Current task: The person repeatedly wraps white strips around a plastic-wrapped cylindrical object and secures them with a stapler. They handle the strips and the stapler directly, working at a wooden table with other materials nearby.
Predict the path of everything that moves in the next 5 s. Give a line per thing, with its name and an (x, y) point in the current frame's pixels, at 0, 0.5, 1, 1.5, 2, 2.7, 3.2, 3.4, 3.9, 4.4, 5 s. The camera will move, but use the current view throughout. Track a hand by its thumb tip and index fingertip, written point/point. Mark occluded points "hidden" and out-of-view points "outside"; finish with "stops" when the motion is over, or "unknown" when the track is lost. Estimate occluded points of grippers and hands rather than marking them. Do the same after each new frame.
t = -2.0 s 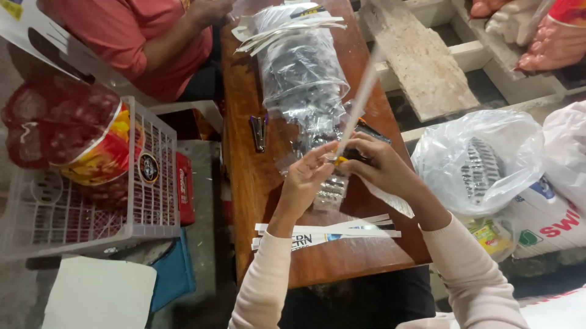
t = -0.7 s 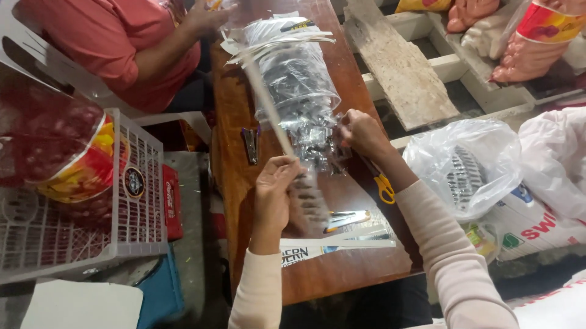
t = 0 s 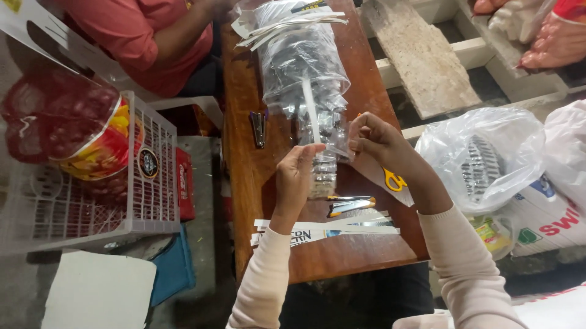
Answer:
white cardboard strip with attached sachets: (317, 135) (327, 135) (324, 133) (329, 128) (339, 127) (327, 132) (326, 131) (326, 131) (327, 131) (328, 129) (334, 126)
left hand: (311, 147)/(324, 148) (330, 155)/(331, 155) (328, 156)/(330, 151) (333, 167)/(321, 134) (327, 160)/(328, 136) (335, 157)/(332, 153) (334, 155)/(330, 151) (335, 156)/(331, 151) (338, 159)/(334, 154) (336, 157)/(333, 152) (340, 154)/(337, 148)
right hand: (347, 142)/(345, 133) (349, 139)/(343, 138) (338, 146)/(340, 142) (338, 143)/(341, 138) (341, 144)/(347, 139) (336, 146)/(335, 139) (343, 143)/(341, 144) (343, 151)/(342, 151) (342, 148)/(343, 151) (345, 149)/(343, 148) (332, 147)/(335, 149)

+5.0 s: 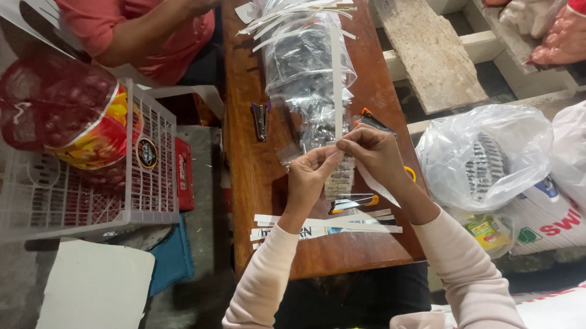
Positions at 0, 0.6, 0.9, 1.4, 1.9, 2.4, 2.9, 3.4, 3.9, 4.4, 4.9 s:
white cardboard strip with attached sachets: (339, 122) (338, 124) (318, 126) (304, 121) (306, 123) (323, 124) (336, 124) (347, 128) (352, 128) (352, 133) (253, 112)
yellow and black stapler: (353, 203) (353, 203) (349, 204) (355, 194) (336, 68) (365, 137) (356, 151) (355, 153) (352, 154) (349, 153) (348, 190)
small clear sachet with dark contents: (341, 151) (341, 153) (327, 147) (315, 143) (318, 146) (330, 148) (335, 153) (336, 156) (337, 157) (335, 158) (274, 130)
left hand: (345, 151)/(341, 145) (344, 156)/(341, 151) (328, 149)/(326, 145) (319, 144)/(314, 141) (312, 148)/(312, 142) (331, 154)/(328, 148) (337, 157)/(335, 150) (337, 160)/(338, 151) (339, 161)/(340, 152) (339, 163)/(338, 154) (276, 138)/(274, 132)
right hand: (337, 143)/(339, 145) (337, 146)/(338, 145) (350, 205)/(351, 185) (350, 206)/(349, 188) (329, 100)/(310, 39) (355, 152)/(352, 124) (345, 166)/(339, 141) (341, 170)/(343, 151) (336, 169)/(344, 154) (333, 164)/(341, 153) (338, 201)/(342, 182)

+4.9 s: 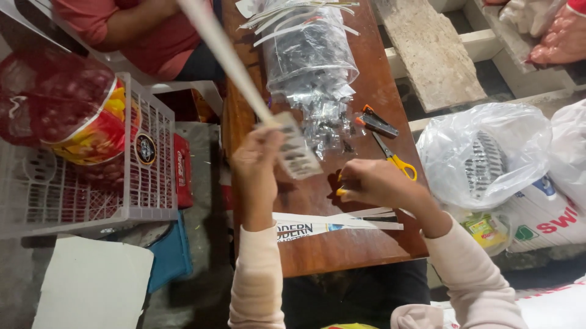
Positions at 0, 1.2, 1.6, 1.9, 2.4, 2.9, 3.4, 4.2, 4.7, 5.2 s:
white cardboard strip with attached sachets: (259, 107) (183, 129) (205, 124) (277, 115) (333, 128) (337, 129) (343, 118) (339, 123) stops
small clear sachet with dark contents: hidden (290, 162) (294, 164) (333, 143) (343, 151) (343, 146) (345, 139) (342, 147) stops
left hand: (283, 133)/(280, 127) (202, 143)/(199, 135) (217, 137)/(218, 136) (288, 135)/(282, 127) (331, 148)/(339, 146) (340, 150)/(341, 147) (346, 162)/(334, 131) (341, 156)/(337, 145) (339, 152)/(337, 146) (342, 150)/(340, 146)
right hand: (342, 198)/(346, 178) (297, 179)/(290, 161) (300, 163)/(303, 156) (335, 140)/(339, 135) (348, 151)/(348, 142) (354, 142)/(352, 137) (353, 134)/(354, 131) (339, 142)/(344, 133) (364, 122)/(350, 127) (349, 142)/(349, 141)

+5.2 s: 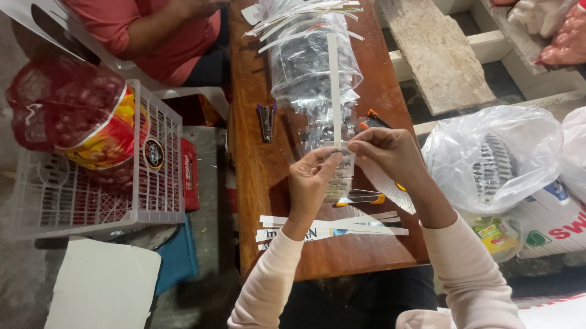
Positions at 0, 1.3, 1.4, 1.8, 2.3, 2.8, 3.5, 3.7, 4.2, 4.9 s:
white cardboard strip with attached sachets: (337, 126) (345, 129) (344, 127) (339, 128) (337, 126) (340, 127) (335, 128) (340, 129) (351, 135) (365, 137)
yellow and black stapler: (361, 197) (361, 197) (361, 197) (361, 197) (361, 197) (361, 197) (377, 165) (388, 144) (368, 156) (367, 158)
left hand: (343, 154)/(341, 150) (346, 160)/(343, 153) (345, 159)/(343, 153) (344, 155)/(342, 152) (344, 152)/(343, 151) (345, 153)/(342, 149) (341, 151)/(339, 151) (346, 158)/(345, 156) (351, 160)/(348, 155) (352, 166)/(351, 157)
right hand: (350, 146)/(350, 145) (342, 144)/(345, 147) (341, 144)/(343, 147) (346, 140)/(344, 143) (353, 145)/(351, 148) (351, 147)/(353, 152) (374, 180)/(371, 162) (384, 165)/(382, 139) (355, 175)/(351, 147) (345, 173)/(354, 158)

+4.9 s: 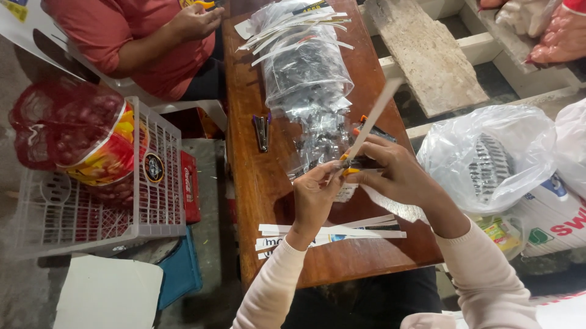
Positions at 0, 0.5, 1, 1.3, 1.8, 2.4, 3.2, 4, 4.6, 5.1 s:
white cardboard strip with attached sachets: (358, 144) (353, 150) (194, 142) (194, 144) (214, 138) (283, 137) (317, 139) (329, 139) (329, 139) (323, 141)
yellow and black stapler: (361, 164) (359, 164) (340, 204) (357, 213) stops
small clear sachet with dark contents: (342, 167) (338, 170) (208, 150) hidden hidden hidden hidden hidden hidden hidden
small clear sachet with dark contents: hidden hidden hidden (293, 171) (290, 171) (341, 154) (350, 144) (331, 157) stops
left hand: (347, 173)/(345, 164) (346, 172)/(346, 165) (208, 158)/(210, 150) (206, 160)/(209, 153) (226, 156)/(229, 149) (288, 155)/(290, 143) (331, 168)/(317, 142) (343, 174)/(331, 150) (338, 166)/(329, 149) (327, 160)/(322, 153)
right hand: (338, 180)/(346, 165) (338, 180)/(342, 160) (331, 223)/(333, 196) (301, 184)/(296, 166) (294, 179)/(299, 171) (343, 149)/(344, 148) (353, 134)/(356, 134) (329, 152)/(332, 144) (324, 154)/(328, 146) (337, 150)/(337, 146)

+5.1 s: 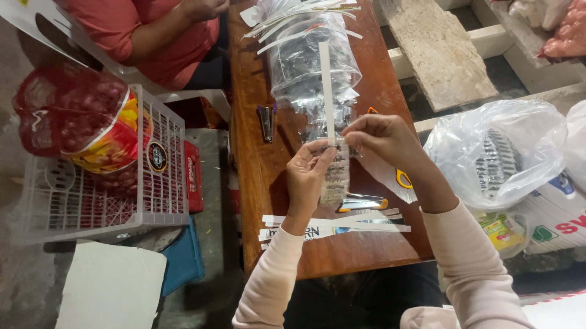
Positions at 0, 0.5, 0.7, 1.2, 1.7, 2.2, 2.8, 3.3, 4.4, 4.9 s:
white cardboard strip with attached sachets: (331, 128) (329, 127) (327, 126) (325, 128) (324, 128) (319, 127) (331, 135) (339, 134) (346, 146) (344, 148)
yellow and black stapler: (363, 203) (363, 203) (363, 203) (363, 203) (363, 203) (354, 204) (381, 142) (364, 141) (355, 154) (353, 152)
left hand: (334, 148)/(329, 140) (335, 149)/(330, 142) (333, 148)/(327, 139) (333, 145)/(328, 139) (332, 147)/(327, 139) (327, 144)/(323, 138) (335, 149)/(331, 142) (343, 152)/(339, 143) (340, 158)/(340, 146) (337, 162)/(338, 150)
right hand: (345, 138)/(345, 133) (342, 138)/(341, 137) (346, 136)/(343, 138) (345, 140)/(341, 140) (339, 139)/(338, 138) (354, 225)/(348, 191) (378, 160)/(374, 138) (352, 160)/(348, 133) (341, 167)/(341, 146) (341, 163)/(342, 144)

